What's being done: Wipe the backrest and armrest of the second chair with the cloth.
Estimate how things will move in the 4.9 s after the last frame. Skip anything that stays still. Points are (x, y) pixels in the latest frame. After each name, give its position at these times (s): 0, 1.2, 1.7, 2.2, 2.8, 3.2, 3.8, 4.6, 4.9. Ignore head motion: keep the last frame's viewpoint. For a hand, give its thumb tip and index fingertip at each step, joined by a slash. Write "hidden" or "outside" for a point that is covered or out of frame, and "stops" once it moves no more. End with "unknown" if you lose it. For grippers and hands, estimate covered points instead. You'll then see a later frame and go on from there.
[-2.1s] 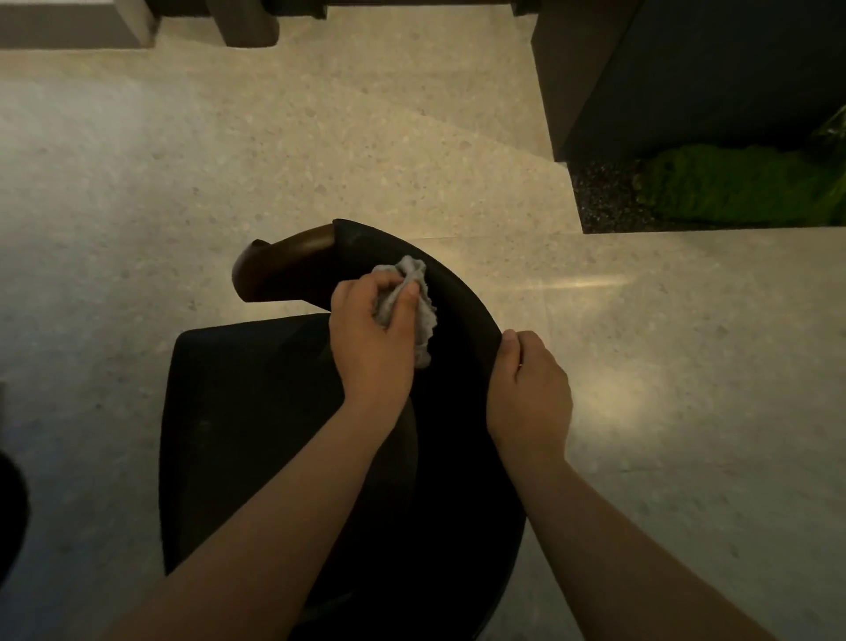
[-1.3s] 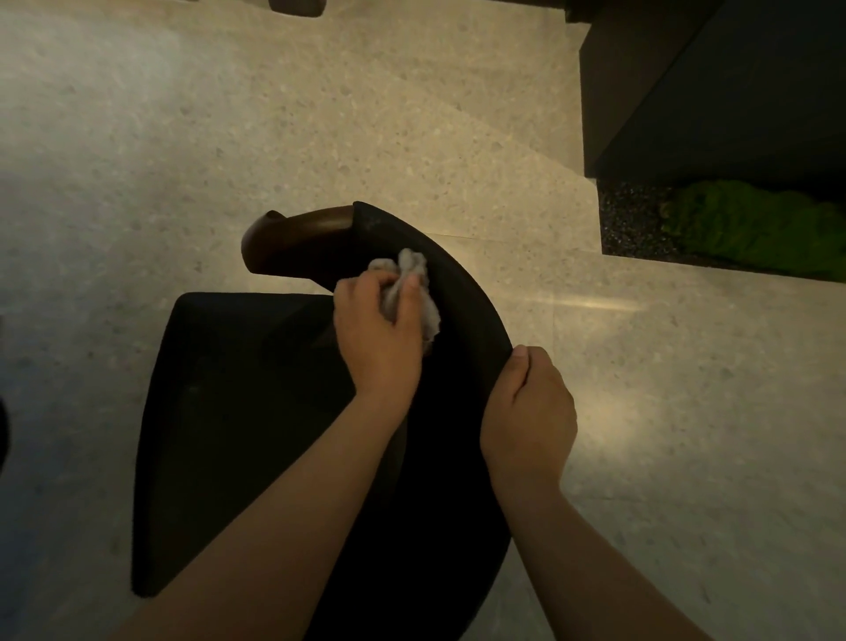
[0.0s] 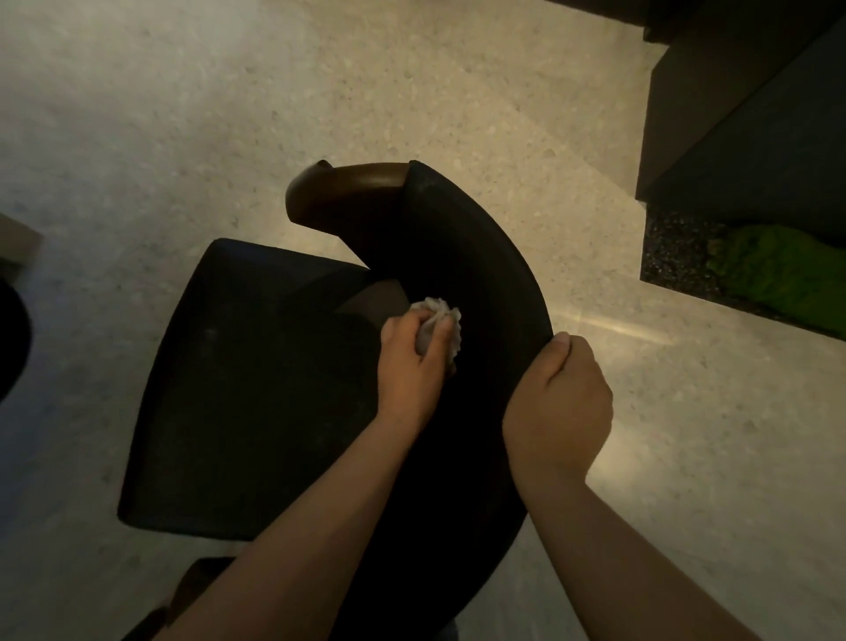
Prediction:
gray cloth: (438, 328) (459, 217) (465, 223) (489, 237) (435, 263) (419, 295) (413, 329) (441, 222) (477, 202)
left hand: (443, 313)/(441, 307) (487, 225)/(479, 221) (481, 220)/(483, 218) (502, 222)/(482, 238) (442, 260)/(433, 257) (417, 294)/(420, 280) (409, 330)/(417, 325) (439, 208)/(431, 201) (486, 186)/(462, 189)
right hand: (567, 341)/(540, 362) (567, 342)/(538, 362) (568, 342)/(537, 361) (568, 342)/(537, 360) (569, 341)/(537, 360) (566, 341)/(538, 360) (566, 341)/(535, 360) (546, 276)/(530, 300) (545, 277)/(530, 303)

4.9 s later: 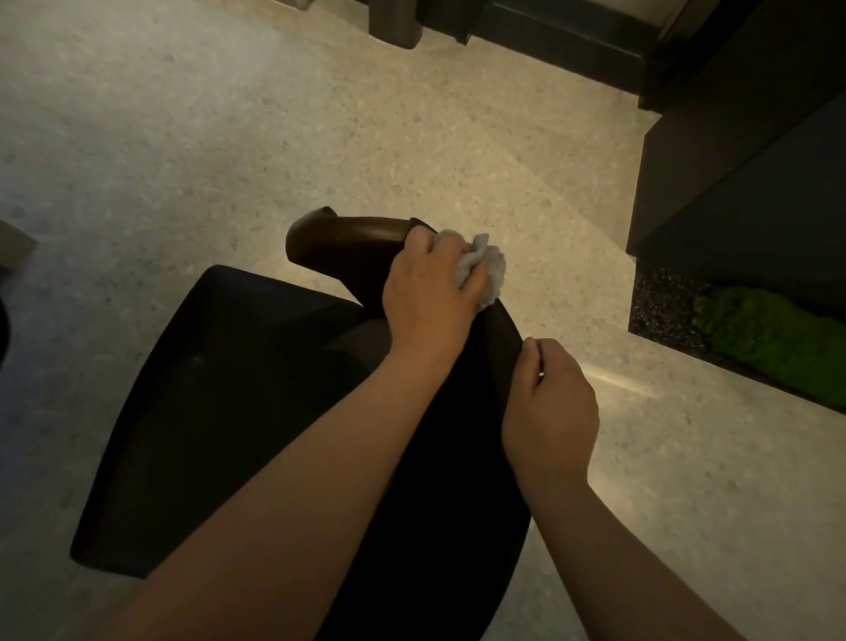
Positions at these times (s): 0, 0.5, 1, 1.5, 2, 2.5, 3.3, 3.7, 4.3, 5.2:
gray cloth: (473, 266) (398, 323) (420, 299) (407, 330) (390, 375) (465, 255) (392, 328) (406, 341) (431, 229) (391, 358)
left hand: (483, 252)/(460, 251) (395, 315)/(382, 311) (432, 301)/(430, 294) (414, 332)/(417, 327) (386, 374)/(389, 362) (481, 259)/(469, 248) (395, 321)/(387, 314) (406, 342)/(410, 327) (443, 225)/(433, 214) (380, 348)/(381, 344)

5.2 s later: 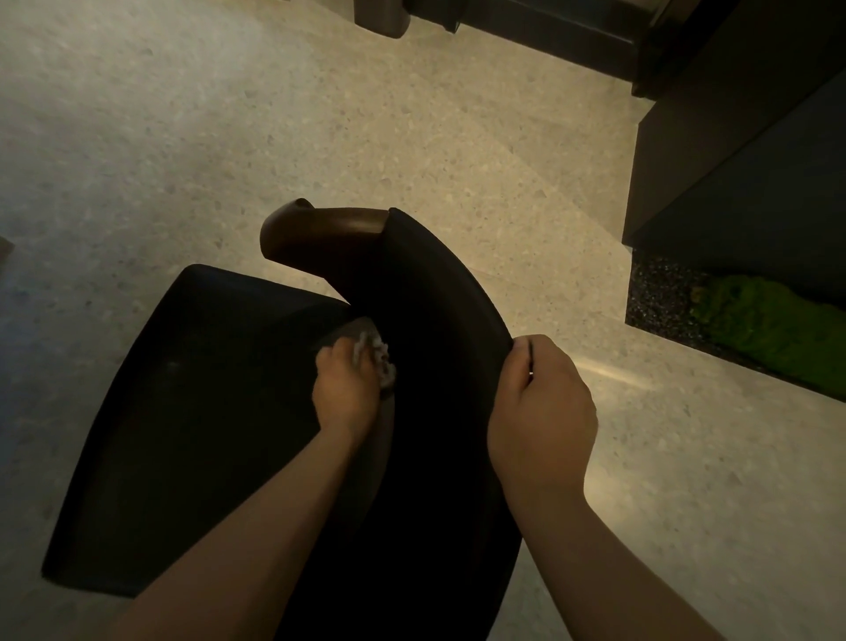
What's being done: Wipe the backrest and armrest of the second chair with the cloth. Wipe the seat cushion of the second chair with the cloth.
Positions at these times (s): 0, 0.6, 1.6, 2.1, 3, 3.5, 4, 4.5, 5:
gray cloth: (375, 358) (350, 345) (303, 208) (312, 243) (314, 297) (246, 312) (135, 330) (166, 299) (331, 335)
left hand: (364, 348)/(365, 344) (345, 331)/(348, 329) (304, 206)/(284, 196) (316, 249)/(298, 235) (301, 294)/(303, 291) (242, 290)/(232, 275) (127, 303)/(116, 280) (116, 275)/(180, 299) (211, 370)/(225, 352)
right hand: (528, 345)/(508, 369) (521, 344)/(505, 363) (467, 282)/(471, 307) (468, 284)/(471, 307) (468, 283)/(475, 308) (462, 281)/(484, 266) (161, 385)/(221, 288) (160, 383)/(185, 221) (350, 348)/(356, 295)

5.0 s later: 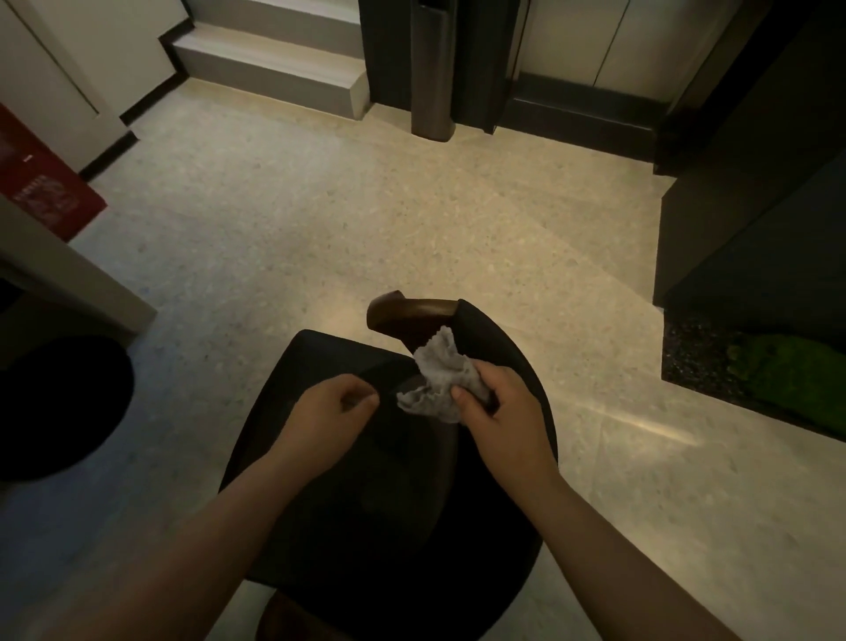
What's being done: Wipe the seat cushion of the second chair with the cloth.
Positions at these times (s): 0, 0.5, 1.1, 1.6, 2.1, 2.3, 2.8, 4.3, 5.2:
gray cloth: (443, 378) (389, 409) (395, 388) (386, 394) (426, 378) (418, 379) (425, 370) (432, 396) (397, 363)
left hand: (376, 397)/(382, 387) (317, 420)/(322, 414) (326, 425)/(325, 405) (338, 445)/(335, 396) stops
right hand: (454, 385)/(454, 358) (387, 411)/(392, 401) (397, 395)/(402, 381) (378, 406)/(387, 394) (426, 385)/(435, 369) (418, 391)/(423, 374) (427, 379)/(433, 363) (432, 408)/(439, 397) (403, 365)/(407, 355)

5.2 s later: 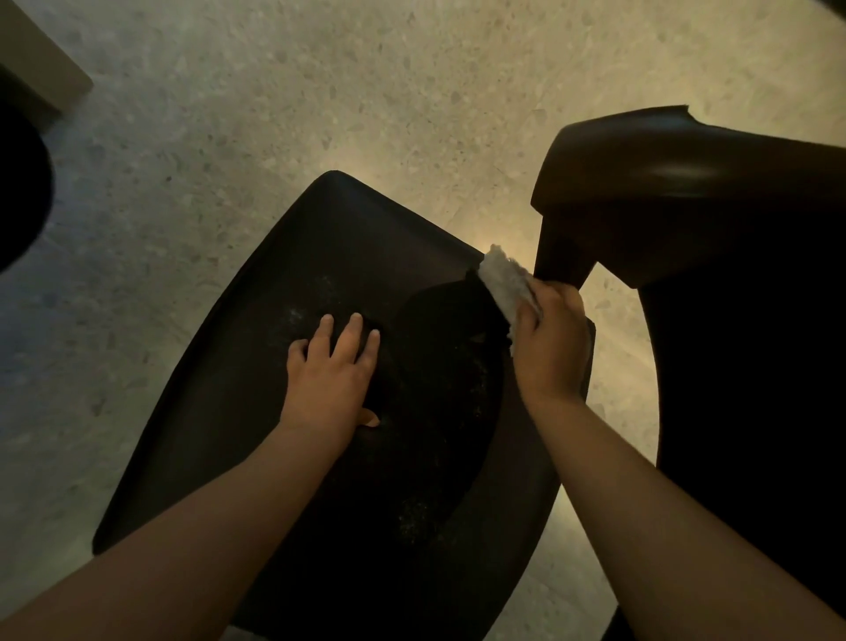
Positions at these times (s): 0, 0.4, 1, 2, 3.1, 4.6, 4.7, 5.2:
gray cloth: (508, 288) (466, 325) (477, 277) (422, 304) (395, 267) (390, 224) (362, 249) (344, 227)
left hand: (377, 412)/(378, 320) (376, 411)/(377, 320) (377, 411)/(378, 319) (336, 423)/(288, 298) (333, 420)/(289, 301) (309, 399)/(231, 295) (305, 396)/(217, 295) (307, 395)/(218, 300)
right hand: (522, 297)/(530, 277) (486, 333)/(486, 314) (488, 285)/(485, 283) (434, 332)/(425, 312) (406, 303)/(395, 273) (392, 250)/(399, 209) (372, 277)/(371, 235) (349, 256)/(340, 229)

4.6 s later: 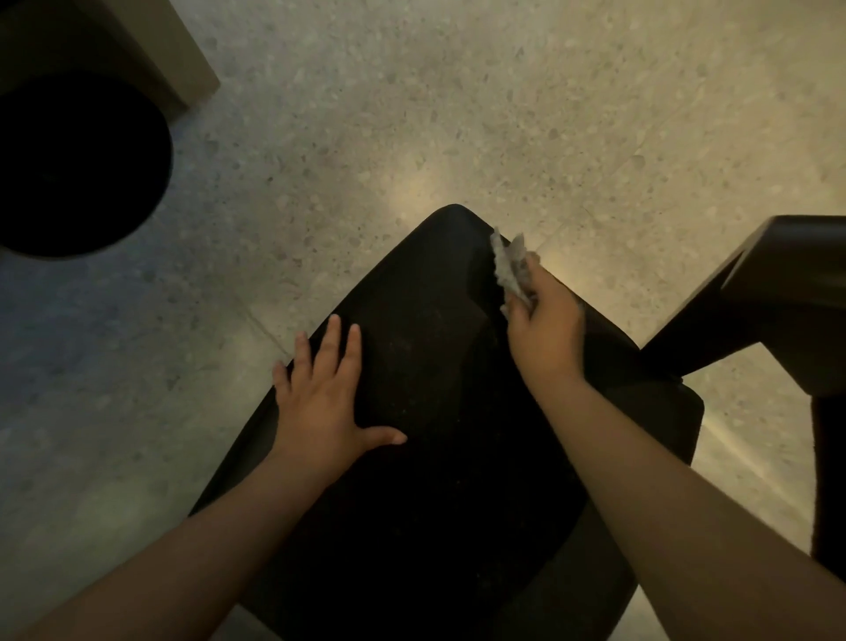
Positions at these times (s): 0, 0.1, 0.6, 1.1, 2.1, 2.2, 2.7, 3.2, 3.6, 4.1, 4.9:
gray cloth: (513, 268) (482, 290) (467, 264) (483, 237) (424, 194) (429, 206) (489, 229) (517, 237) (475, 307) (475, 324) (426, 233)
left hand: (406, 432)/(349, 316) (401, 428)/(334, 312) (400, 426)/(330, 316) (401, 428)/(330, 319) (401, 430)/(328, 320) (401, 430)/(328, 321) (402, 428)/(330, 321) (402, 428)/(332, 320) (402, 429)/(333, 320) (402, 427)/(332, 318) (358, 440)/(284, 347)
right hand: (511, 295)/(523, 254) (488, 320)/(493, 277) (468, 295)/(461, 266) (487, 260)/(481, 255) (436, 204)/(430, 199) (437, 216)/(429, 208) (504, 229)/(493, 221) (534, 250)/(516, 243) (492, 320)/(479, 296) (492, 342)/(483, 311) (433, 246)/(435, 213)

